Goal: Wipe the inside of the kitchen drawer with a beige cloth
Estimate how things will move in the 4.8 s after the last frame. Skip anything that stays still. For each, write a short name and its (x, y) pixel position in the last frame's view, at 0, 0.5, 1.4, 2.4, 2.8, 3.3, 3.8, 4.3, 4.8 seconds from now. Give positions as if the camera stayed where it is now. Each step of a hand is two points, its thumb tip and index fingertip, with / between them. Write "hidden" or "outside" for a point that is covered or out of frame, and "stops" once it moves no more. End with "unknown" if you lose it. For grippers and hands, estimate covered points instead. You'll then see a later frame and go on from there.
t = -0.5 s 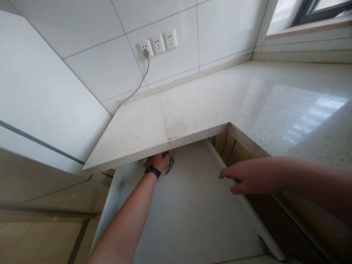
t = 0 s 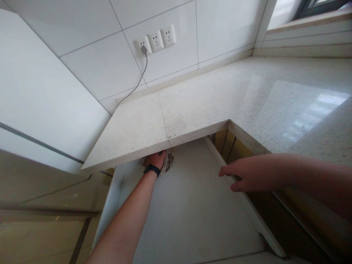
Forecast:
beige patterned cloth: (164, 159) (170, 161) (202, 181) (232, 225) (234, 224) (225, 218) (190, 178) (183, 231) (186, 235)
left hand: (165, 149)/(163, 147) (172, 151)/(169, 148) (207, 177)/(202, 164) (246, 249)/(233, 210) (249, 252)/(232, 209) (241, 235)/(228, 199) (191, 177)/(190, 164) (164, 241)/(181, 213) (181, 252)/(183, 221)

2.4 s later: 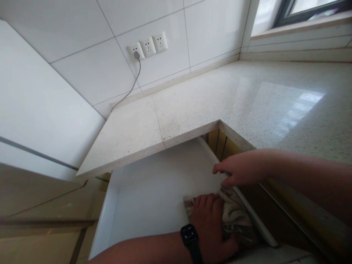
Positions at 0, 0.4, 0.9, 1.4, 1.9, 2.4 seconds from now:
beige patterned cloth: (225, 219) (228, 218) (220, 213) (185, 178) (181, 230) (184, 234)
left hand: (240, 240)/(227, 205) (243, 243)/(227, 204) (235, 228)/(223, 195) (187, 177)/(186, 164) (163, 242)/(178, 212) (179, 250)/(180, 220)

